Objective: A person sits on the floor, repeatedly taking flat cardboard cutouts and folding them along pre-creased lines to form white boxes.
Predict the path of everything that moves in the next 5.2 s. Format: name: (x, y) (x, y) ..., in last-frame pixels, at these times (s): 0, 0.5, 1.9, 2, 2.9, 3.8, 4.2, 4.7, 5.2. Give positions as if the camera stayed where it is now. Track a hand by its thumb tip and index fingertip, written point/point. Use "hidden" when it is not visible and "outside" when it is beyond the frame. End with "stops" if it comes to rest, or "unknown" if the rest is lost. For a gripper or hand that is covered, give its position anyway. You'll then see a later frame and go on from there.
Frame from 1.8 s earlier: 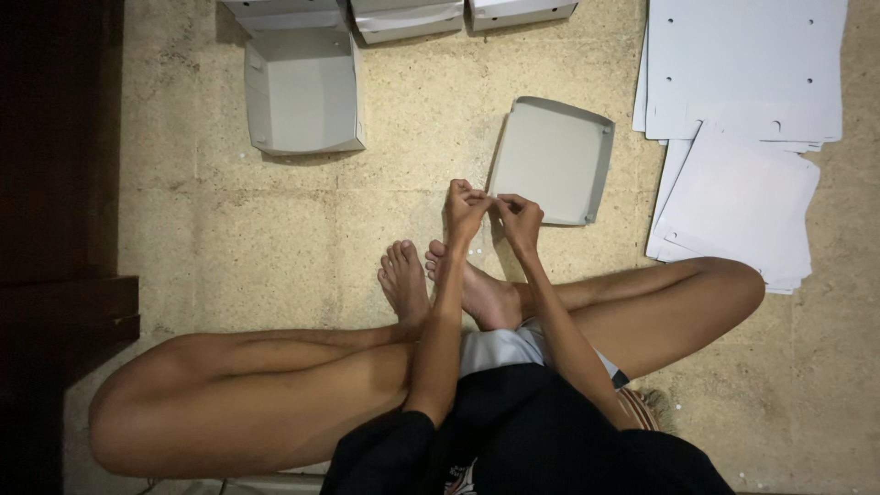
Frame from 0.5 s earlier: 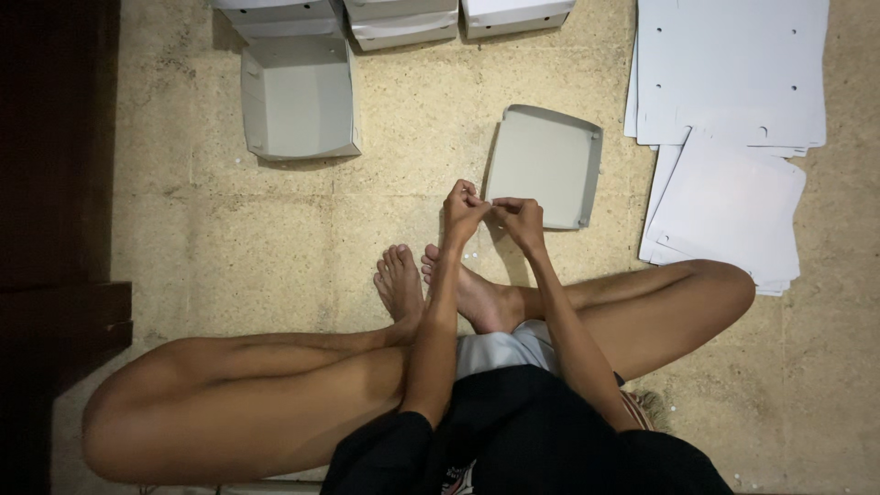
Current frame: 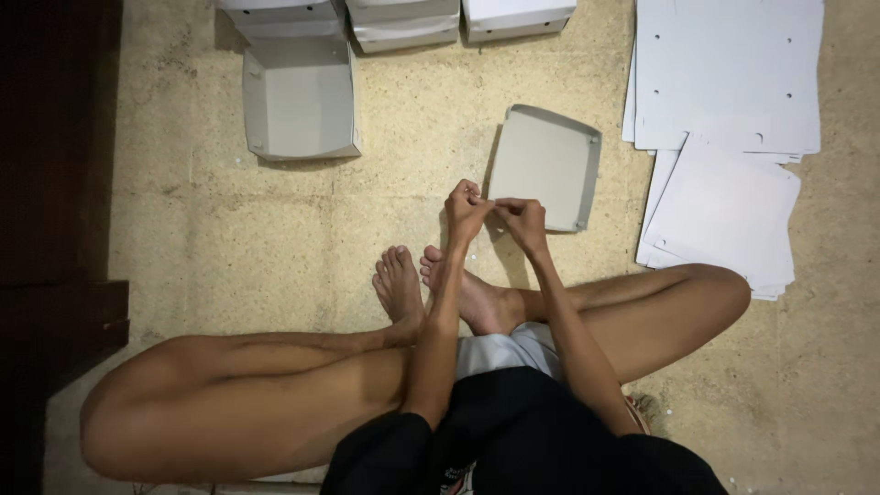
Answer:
shallow white cardboard box lid: (545, 166) (548, 165) (546, 174) (549, 176) (545, 181) (552, 185) (539, 171) (538, 134) (502, 99)
left hand: (491, 204)/(479, 197) (496, 206)/(488, 197) (494, 206)/(480, 206) (496, 209)/(482, 207) (500, 213)/(486, 210) (488, 209)/(484, 202) (484, 207)/(479, 199) (493, 168)/(478, 163) (481, 152)/(467, 153)
right hand: (496, 208)/(493, 201) (496, 205)/(498, 201) (494, 215)/(492, 207) (496, 216)/(494, 207) (488, 217)/(489, 209) (494, 211)/(491, 206) (487, 214)/(484, 204) (499, 172)/(499, 164) (483, 158)/(487, 157)

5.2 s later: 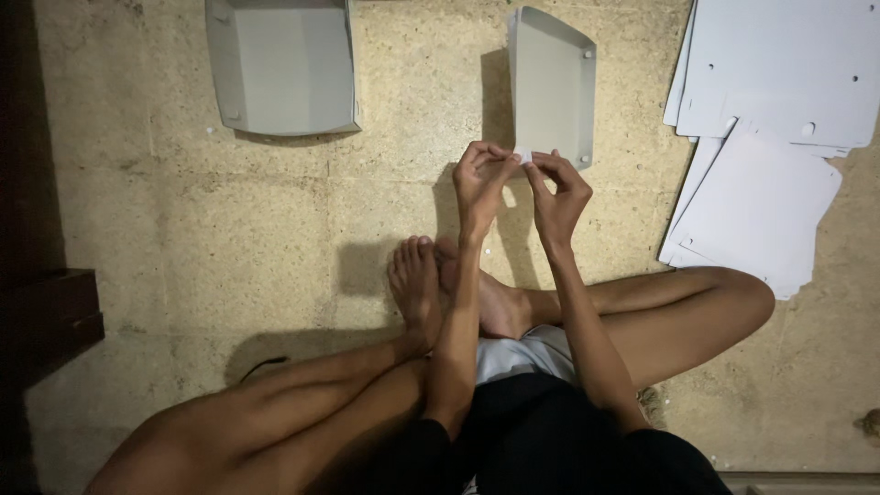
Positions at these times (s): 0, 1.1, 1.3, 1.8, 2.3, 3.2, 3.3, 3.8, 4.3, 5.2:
shallow white cardboard box lid: (553, 91) (567, 107) (563, 113) (541, 139) (541, 139) (548, 141) (550, 145) (568, 158) (663, 157) (519, 125)
deep cardboard box base: (285, 63) (285, 63) (285, 63) (285, 63) (285, 63) (285, 63) (285, 63) (285, 63) (324, 81) (512, 227)
left hand: (520, 155)/(503, 153) (520, 165)/(500, 158) (520, 167)/(501, 159) (486, 184)/(479, 180) (488, 183)/(477, 180) (498, 190)/(484, 143) (494, 186)/(480, 135) (315, 101)/(332, 40) (380, 143)/(382, 120) (473, 167)/(458, 150)
right hand: (523, 162)/(528, 162) (521, 170)/(517, 168) (517, 174)/(514, 171) (488, 190)/(484, 184) (488, 189)/(483, 185) (494, 203)/(502, 187) (494, 203)/(494, 208) (538, 225)/(543, 217) (732, 245)/(713, 226) (578, 190)/(575, 178)

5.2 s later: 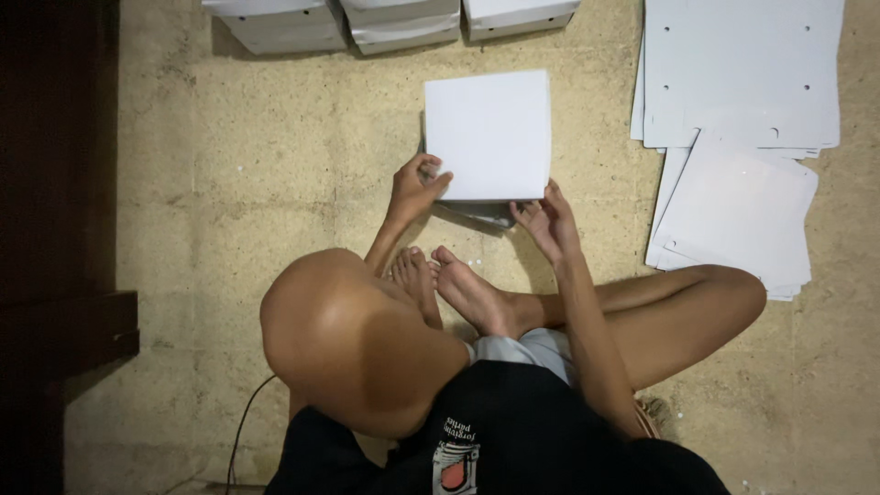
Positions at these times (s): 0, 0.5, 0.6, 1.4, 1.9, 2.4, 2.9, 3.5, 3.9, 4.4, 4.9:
shallow white cardboard box lid: (488, 136) (486, 143) (487, 147) (486, 160) (487, 144) (515, 116) (508, 132) (502, 150) stops
deep cardboard box base: (477, 210) (476, 213) (476, 213) (476, 213) (476, 213) (476, 213) (469, 193) (485, 212) hidden hidden hidden
left hand: (452, 175)/(440, 164) (434, 161)/(412, 150) (437, 166)/(414, 153) (437, 191)/(416, 168) (437, 177)/(417, 152) (460, 70)/(460, 45) (436, 172)/(432, 163) (458, 182)/(435, 175) (458, 193)/(433, 182) (460, 199)/(436, 188) (462, 199)/(438, 191)
right hand: (545, 188)/(543, 178) (536, 202)/(533, 199) (535, 206)/(531, 202) (522, 213)/(535, 213) (519, 205)/(532, 202) (561, 170)/(557, 184) (544, 171)/(535, 179) (542, 191)/(551, 203) (551, 204)/(559, 210) stops

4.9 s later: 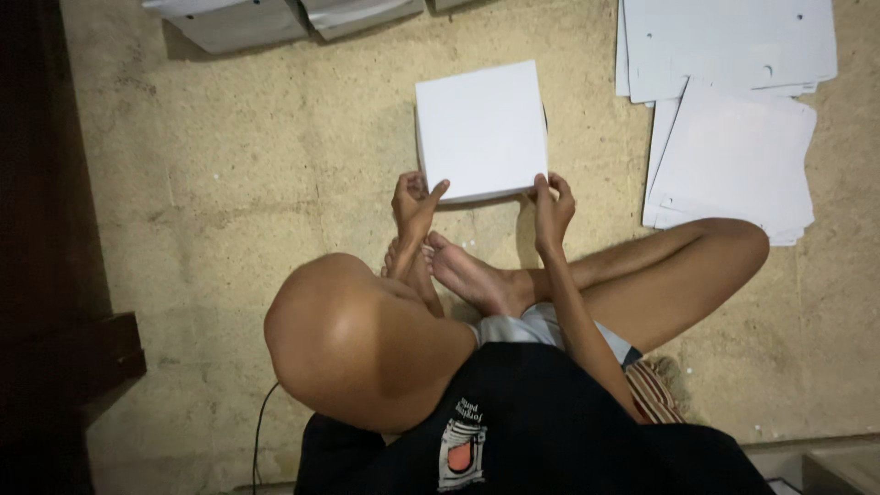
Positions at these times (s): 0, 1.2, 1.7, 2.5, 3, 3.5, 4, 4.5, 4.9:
shallow white cardboard box lid: (481, 131) (481, 145) (482, 157) (479, 171) (477, 171) (549, 47) outside outside outside
deep cardboard box base: hidden (484, 208) (487, 222) (486, 233) (484, 234) (539, 125) outside outside outside
left hand: (447, 182)/(422, 176) (439, 161)/(421, 137) (436, 132)/(418, 100) (435, 147)/(408, 116) (433, 148)/(402, 127) (420, 176)/(396, 157) (422, 228)/(406, 213) (419, 220)/(406, 206) (421, 219)/(405, 203)
right hand: (539, 174)/(547, 174) (522, 131)/(544, 103) (524, 127)/(535, 100) (522, 161)/(542, 133) (507, 189)/(535, 166) (596, 77)/(618, 78) outside outside outside

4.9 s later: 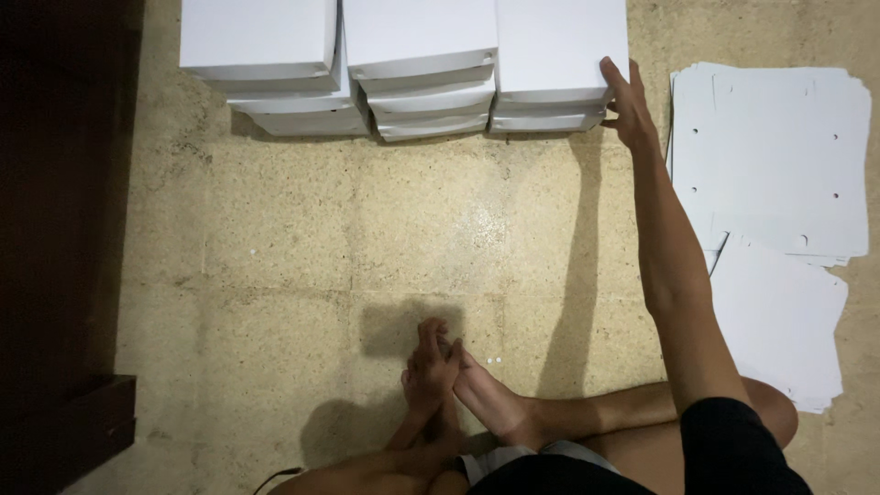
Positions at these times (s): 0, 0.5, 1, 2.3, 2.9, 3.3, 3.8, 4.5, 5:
large flat cardboard cutout with holes: (767, 161) (767, 161) (767, 161) (767, 161) (767, 161) (780, 147) (681, 182) (560, 225) (538, 246)
left hand: (458, 345)/(444, 324) (468, 340)/(452, 320) (510, 282)/(497, 259) (653, 201)/(672, 184) (650, 217)/(682, 183) (706, 170)/(706, 166) unknown
right hand: (606, 60)/(626, 57) (568, 257)/(583, 230) (563, 301)/(573, 269) (625, 280)/(620, 271) (685, 265)/(684, 254) (702, 283)/(722, 268) (756, 279)/(776, 267) (643, 323)/(649, 312) (580, 348)/(621, 320)

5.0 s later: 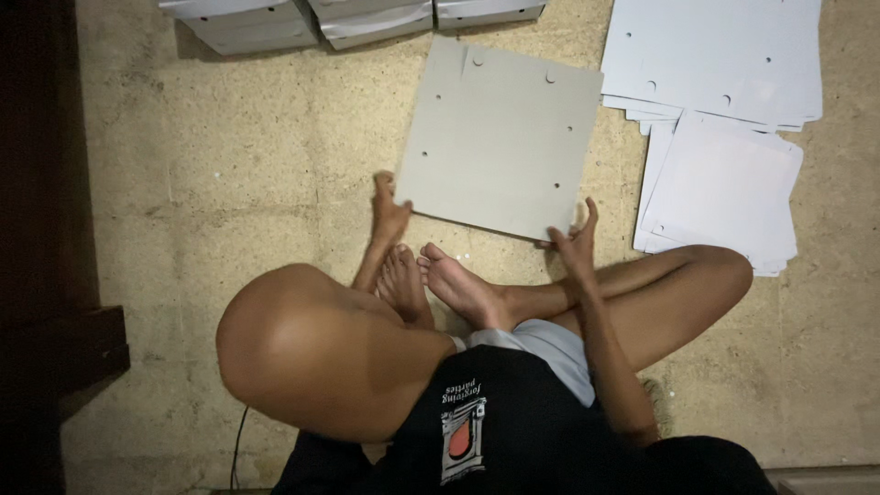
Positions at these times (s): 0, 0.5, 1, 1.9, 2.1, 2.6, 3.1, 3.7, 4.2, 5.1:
large flat cardboard cutout with holes: (498, 138) (489, 158) (495, 141) (489, 148) (490, 145) (484, 138) (487, 127) (491, 130) (492, 128) (484, 143)
left hand: (410, 204)/(393, 177) (385, 167)/(376, 137) (429, 206)/(404, 192) (425, 214)/(409, 195) (427, 213)/(412, 195) (432, 210)/(422, 198) (437, 200)/(426, 184) (438, 191)/(426, 179) (440, 185)/(429, 176) (416, 189)/(393, 148)
right hand: (543, 228)/(581, 198) (496, 269)/(482, 257) (459, 253)/(454, 233) (448, 248)/(449, 237) (461, 226)/(461, 223) (449, 185)/(455, 180) (439, 173)/(448, 173) (446, 180)/(445, 173) (445, 182)/(443, 176) (456, 189)/(461, 175)

